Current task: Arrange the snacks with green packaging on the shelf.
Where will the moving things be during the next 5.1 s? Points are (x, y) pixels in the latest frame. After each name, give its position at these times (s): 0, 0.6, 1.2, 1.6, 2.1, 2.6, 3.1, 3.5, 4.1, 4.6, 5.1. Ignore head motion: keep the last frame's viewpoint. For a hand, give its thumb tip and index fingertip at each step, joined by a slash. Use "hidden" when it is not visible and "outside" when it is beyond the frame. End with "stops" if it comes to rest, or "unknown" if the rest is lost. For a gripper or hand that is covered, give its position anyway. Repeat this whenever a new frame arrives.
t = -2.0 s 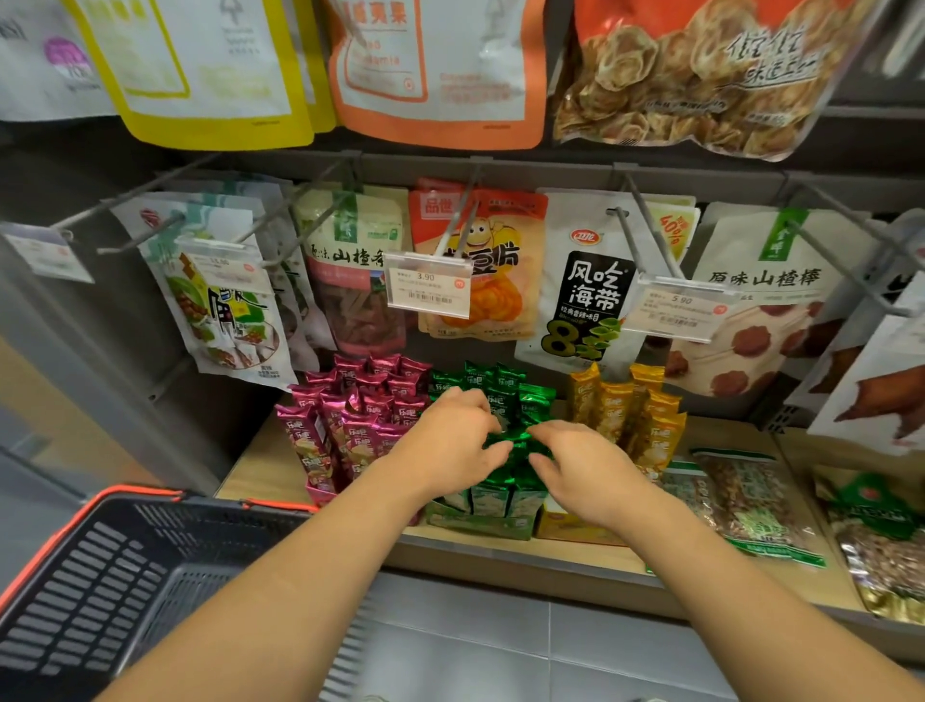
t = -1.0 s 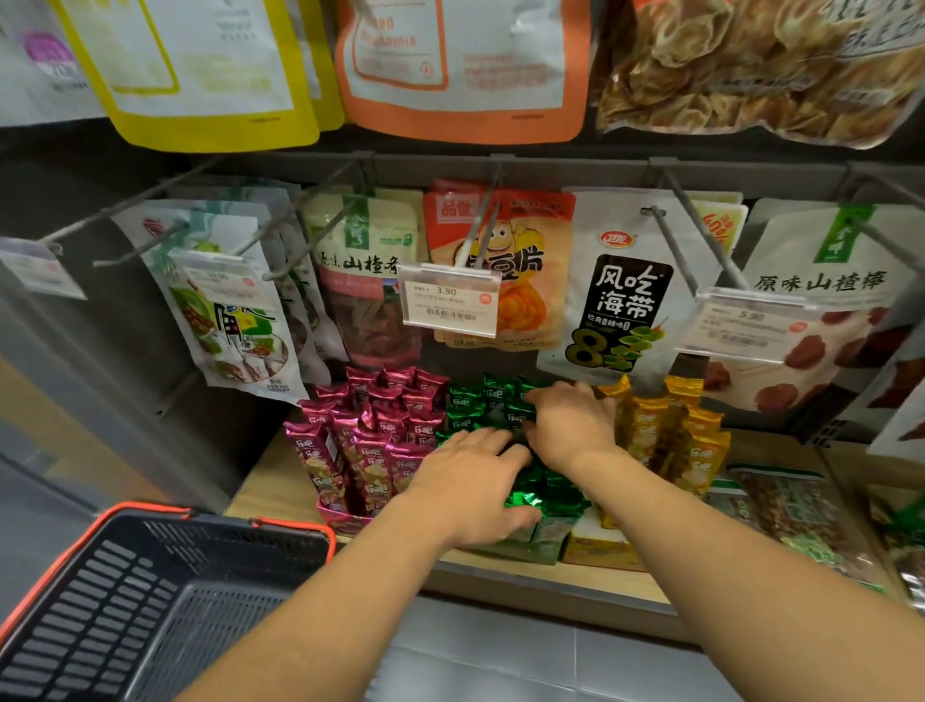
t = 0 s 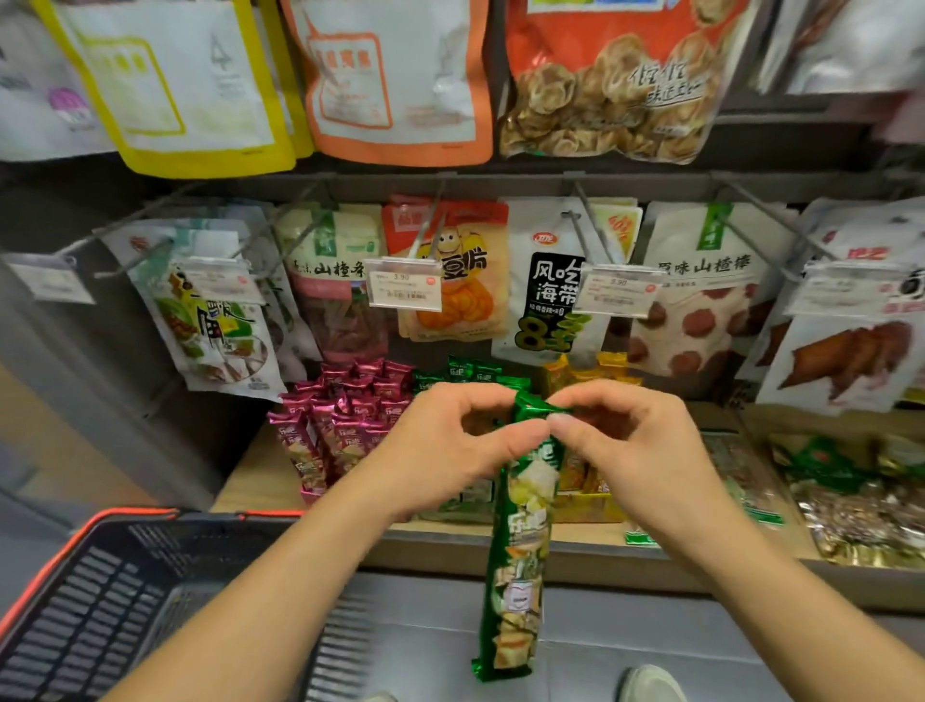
long green snack packet: (520, 538) (582, 527) (597, 542) (618, 546) (577, 487) (557, 477) (550, 461) (535, 477) (506, 449) (500, 411) (519, 405)
left hand: (542, 415)/(553, 420) (513, 378)/(535, 392) (494, 393)/(512, 387) (531, 396)/(545, 391) (490, 355)/(498, 366) (471, 362)/(466, 385) (474, 401)/(461, 378) (445, 374)/(454, 371) (451, 361)/(453, 362) (400, 359)/(409, 353) (405, 398)/(431, 390)
right hand: (540, 423)/(540, 409) (530, 390)/(497, 427) (544, 401)/(511, 448) (533, 439)/(512, 449) (518, 489)/(515, 420) (512, 489)/(517, 419) (546, 507)/(546, 426) (512, 544)/(524, 463) (518, 491)/(505, 467) (587, 437)/(579, 399) (622, 405)/(638, 393)

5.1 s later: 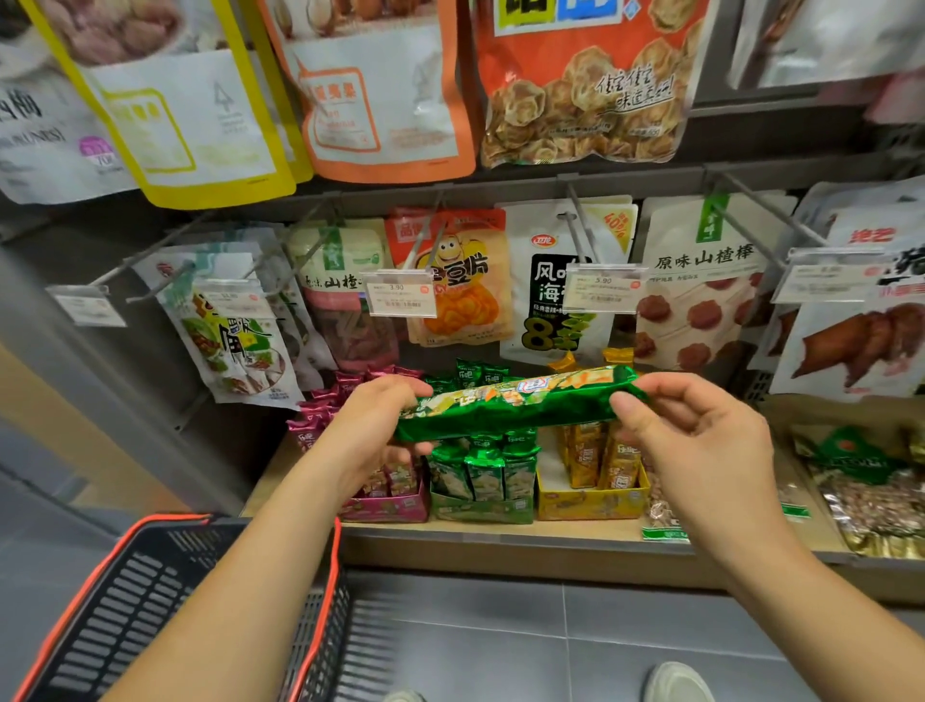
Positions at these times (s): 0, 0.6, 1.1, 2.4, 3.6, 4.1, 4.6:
long green snack packet: (517, 404) (490, 421) (446, 393) (501, 384) hidden hidden hidden
long green snack packet: hidden hidden hidden hidden (541, 432) (571, 513) (595, 512)
left hand: (411, 402)/(436, 393) (417, 410)/(413, 389) (395, 393)/(395, 343) (485, 422)/(485, 421) (531, 474)/(544, 418) (531, 378)/(506, 418) (500, 360)/(497, 404)
right hand: (613, 400)/(627, 387) (594, 467)/(591, 405) (516, 433)/(522, 381) (495, 373)/(497, 365) (577, 368)/(554, 354) (533, 403)/(541, 444) (522, 438)/(516, 421)

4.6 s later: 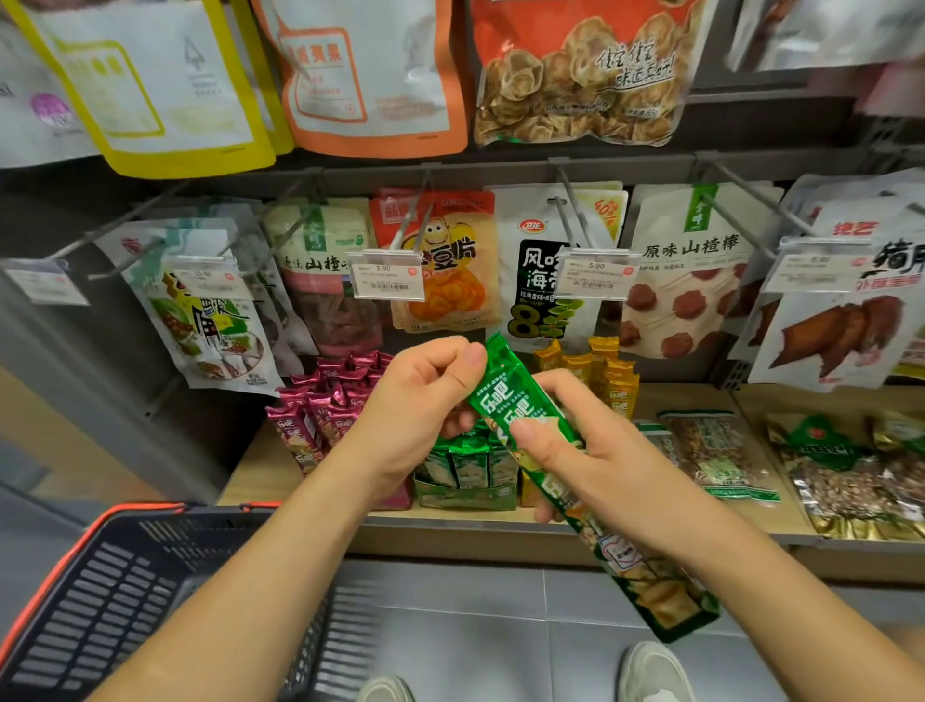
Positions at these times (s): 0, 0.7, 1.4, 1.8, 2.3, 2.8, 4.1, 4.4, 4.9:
long green snack packet: (585, 499) (549, 424) (550, 427) (553, 441) (501, 427) (483, 414) (508, 421) (525, 441) (558, 484)
left hand: (491, 345)/(487, 390) (495, 363)/(498, 389) (464, 335)/(463, 343) (465, 347)/(471, 335) (404, 323)/(418, 330) (468, 357)/(460, 359) (467, 396)/(461, 356) (505, 407)/(487, 359) (480, 388)/(478, 376)
right hand: (513, 424)/(505, 407) (515, 438)/(516, 387) (535, 453)/(542, 408) (555, 409)/(546, 442) (519, 490)/(504, 434) (526, 419)/(502, 391) (541, 422)/(560, 359) (508, 441)/(502, 397) (523, 426)/(483, 410)

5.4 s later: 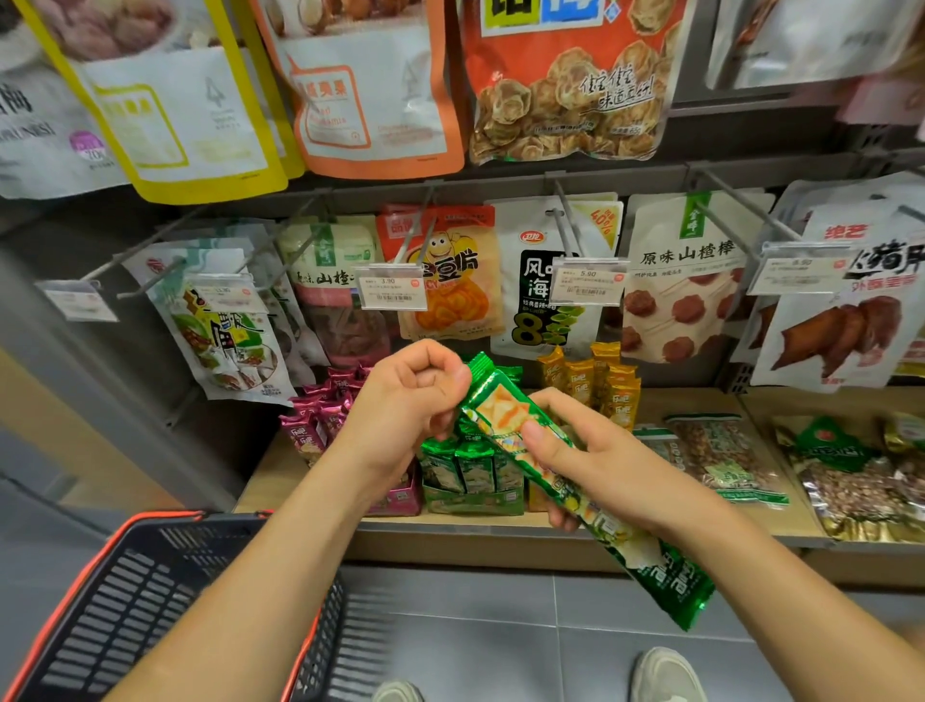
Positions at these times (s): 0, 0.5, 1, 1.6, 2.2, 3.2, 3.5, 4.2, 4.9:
long green snack packet: (581, 492) (588, 505) (523, 419) (498, 397) (493, 336) hidden hidden hidden hidden
long green snack packet: hidden hidden hidden hidden hidden hidden hidden (432, 543) (520, 527)
left hand: (476, 378)/(462, 379) (487, 391)/(494, 411) (421, 421)/(433, 421) (462, 406)/(452, 365) (458, 402)/(459, 383) (449, 383)/(466, 362) (437, 464)/(448, 442) (388, 397)/(396, 408) (405, 423)/(414, 402)
right hand: (522, 429)/(506, 429) (529, 458)/(495, 417) (596, 377)/(581, 375) (523, 421)/(500, 375) (490, 337)/(484, 300) (485, 373)/(483, 352) (451, 437)/(453, 405) (417, 397)/(406, 429) (414, 443)/(449, 484)

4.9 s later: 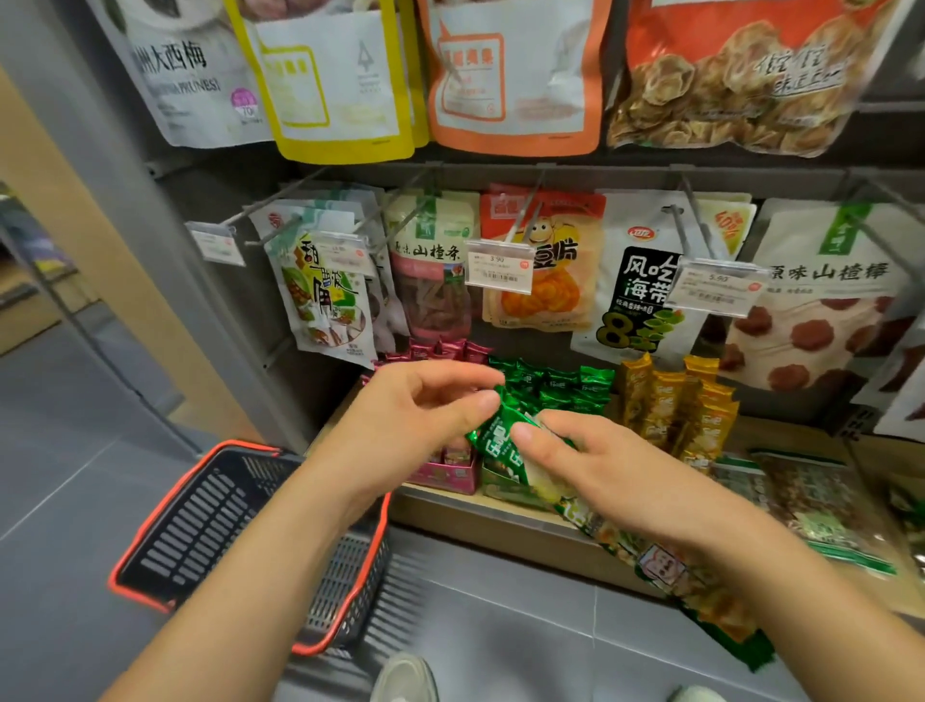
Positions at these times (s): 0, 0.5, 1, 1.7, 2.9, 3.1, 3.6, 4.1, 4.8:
long green snack packet: (607, 530) (567, 524) (509, 468) (513, 459) (461, 435) (473, 448) (480, 407) (488, 399) (521, 477)
left hand: (499, 402)/(511, 384) (438, 375)/(456, 377) (429, 382)/(431, 389) (434, 449)/(444, 402) (448, 412)/(437, 360) (373, 356)/(390, 343) (361, 389)/(367, 376) (391, 414)/(382, 393) (542, 474)/(536, 433)
right hand: (510, 424)/(534, 471) (470, 489)/(462, 399) (446, 485)/(446, 391) (516, 498)/(500, 457) (450, 518)/(465, 489) (468, 523)/(477, 486) (555, 398)/(542, 391) (597, 355)/(570, 359) (527, 410)/(549, 397)

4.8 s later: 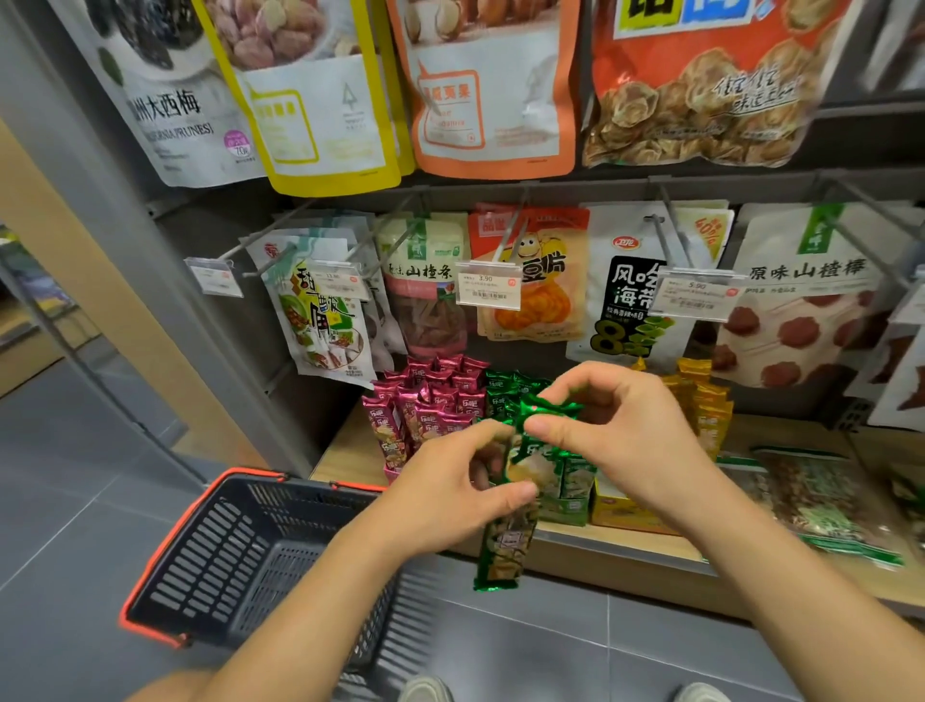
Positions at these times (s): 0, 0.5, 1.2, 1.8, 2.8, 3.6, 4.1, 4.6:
long green snack packet: (520, 489) (473, 456) (508, 440) (518, 455) hidden hidden hidden hidden
long green snack packet: hidden hidden hidden hidden (524, 412) (526, 477) (552, 456) (563, 464)
left hand: (541, 485)/(533, 445) (491, 443)/(488, 399) (496, 424)/(519, 397) (510, 444)/(529, 428) (511, 461)/(516, 443) (560, 434)/(577, 426) (536, 382)/(539, 371) (497, 349)/(506, 344)
right hand: (522, 424)/(542, 409) (570, 436)/(557, 409) (563, 467)/(545, 435) (568, 429)/(555, 398) (537, 402)/(533, 396) (600, 362)/(601, 358) (511, 472)/(503, 418) (515, 480)/(519, 453)

